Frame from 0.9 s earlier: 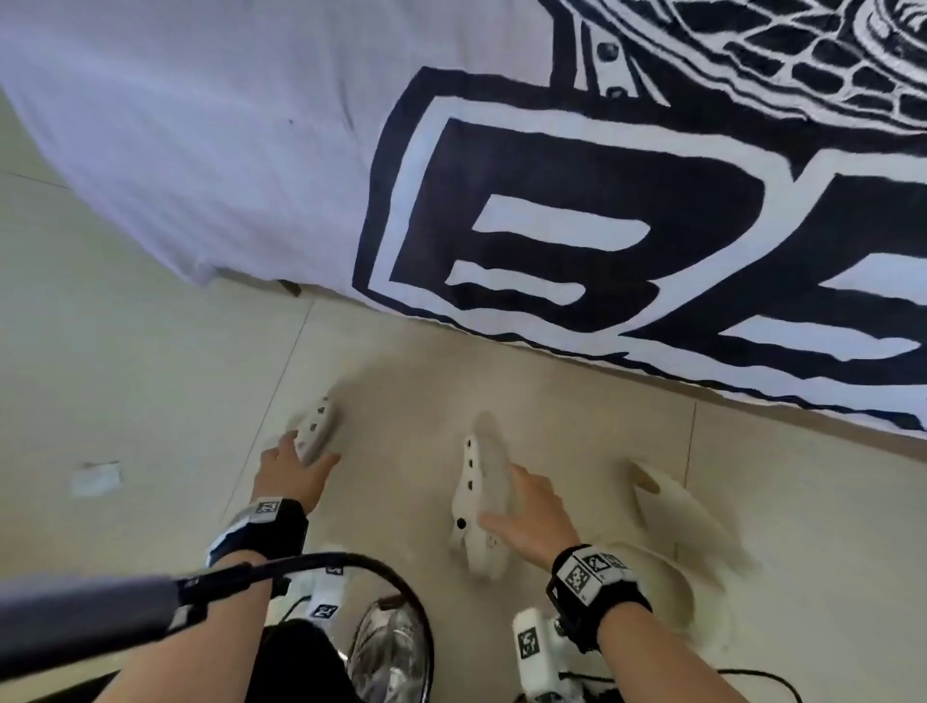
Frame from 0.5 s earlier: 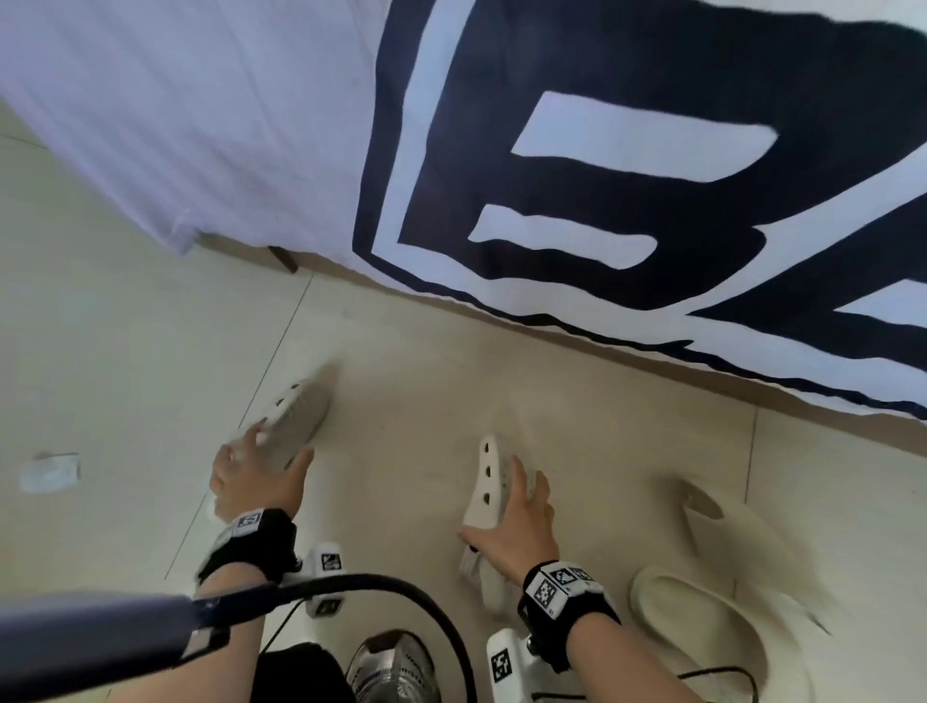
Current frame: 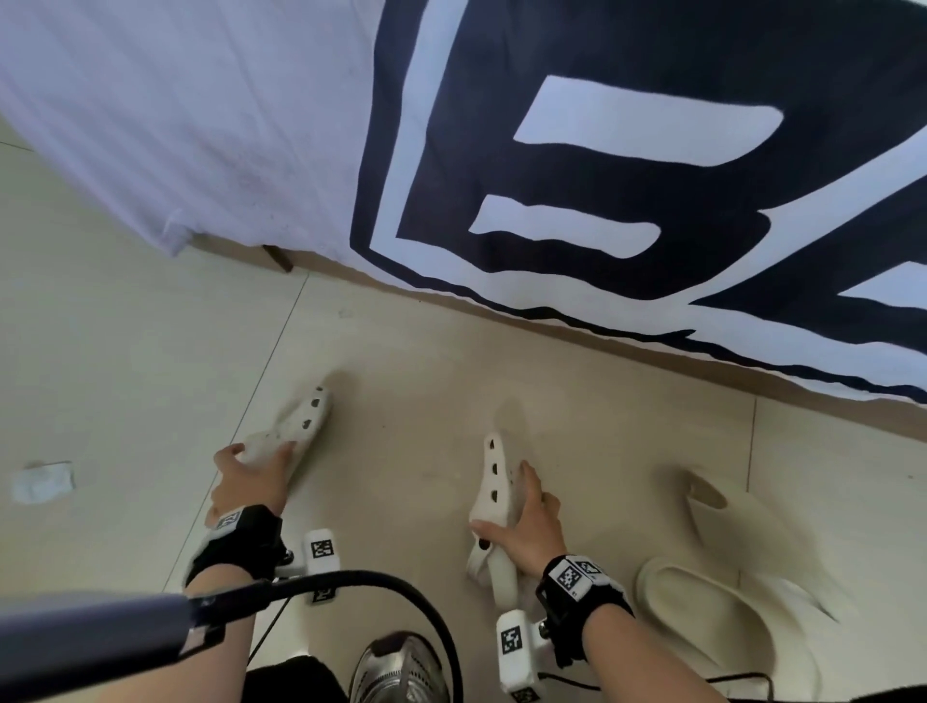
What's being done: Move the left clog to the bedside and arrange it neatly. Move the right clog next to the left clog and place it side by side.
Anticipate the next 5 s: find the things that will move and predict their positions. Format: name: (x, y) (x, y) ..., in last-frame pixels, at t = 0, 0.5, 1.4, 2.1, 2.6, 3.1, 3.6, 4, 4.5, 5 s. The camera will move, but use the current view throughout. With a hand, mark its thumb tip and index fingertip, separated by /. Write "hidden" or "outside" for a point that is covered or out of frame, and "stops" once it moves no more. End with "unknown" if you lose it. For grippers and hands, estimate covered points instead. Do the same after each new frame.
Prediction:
white perforated clog: (287, 438) (387, 414) (555, 407) (617, 447) (617, 447) (617, 447) (570, 430) (551, 407) (546, 401) (538, 404)
white perforated clog: (492, 515) (563, 492) (708, 490) (655, 452) (538, 389) (508, 375) (473, 381) (496, 371) (493, 367) (479, 387)
left hand: (289, 446)/(244, 452) (397, 420)/(379, 411) (588, 430)/(566, 401) (619, 373)/(597, 358) (566, 331)/(540, 342) (481, 363)/(480, 353) (463, 380)/(461, 392) (490, 381)/(503, 383) (493, 379)/(483, 371) (735, 534)/(719, 470)
right hand: (472, 527)/(524, 463) (560, 499)/(562, 458) (740, 502)/(690, 468) (678, 472)/(642, 422) (480, 422)/(596, 357) (501, 417)/(565, 371) (554, 426)/(588, 395) (558, 437)/(561, 393) (554, 427)/(561, 386) (813, 523)/(793, 454)

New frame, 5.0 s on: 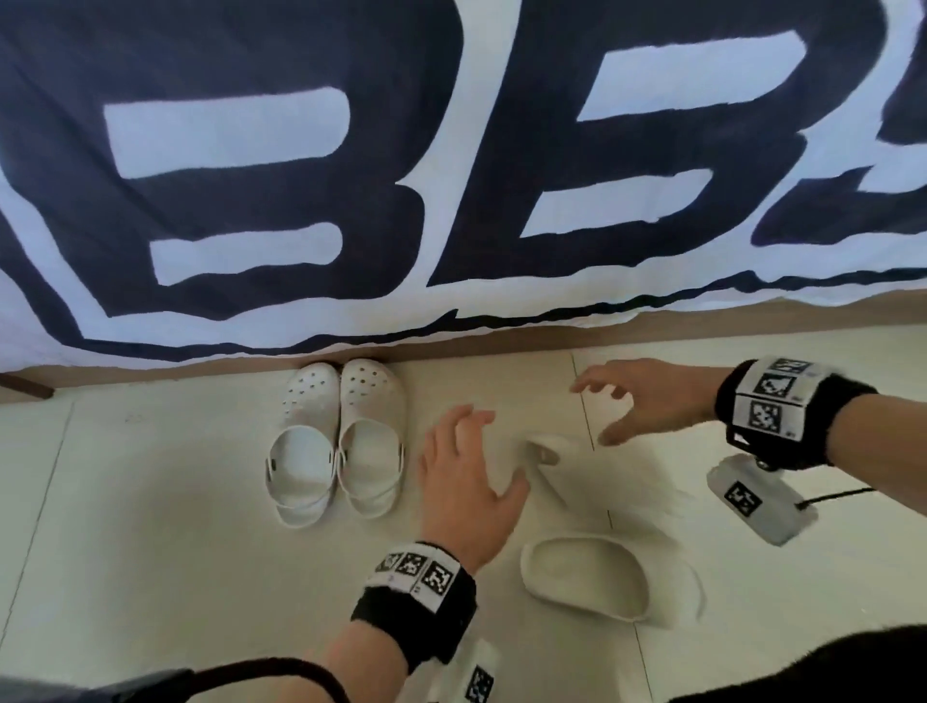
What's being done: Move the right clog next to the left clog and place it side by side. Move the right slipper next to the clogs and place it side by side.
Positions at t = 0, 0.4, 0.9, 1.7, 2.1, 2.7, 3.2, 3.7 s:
cream slide slipper: (597, 475) (597, 475) (589, 473) (594, 443) (627, 424) (535, 422) (527, 416) (515, 417)
cream slide slipper: (611, 575) (611, 575) (617, 586) (598, 592) (526, 487) (450, 413) stops
left hand: (536, 485)/(508, 430) (590, 638)/(615, 539) (605, 627)/(621, 547) (572, 680)/(612, 574) (532, 542)/(500, 453) (491, 445)/(413, 411) (489, 443)/(416, 405) (491, 442)/(431, 403)
right hand: (604, 444)/(578, 389) (630, 514)/(630, 423) (622, 508)/(602, 478) (609, 514)/(597, 428) (600, 460)/(650, 380) (512, 447)/(557, 374) (501, 440)/(551, 377) (489, 436)/(537, 379)

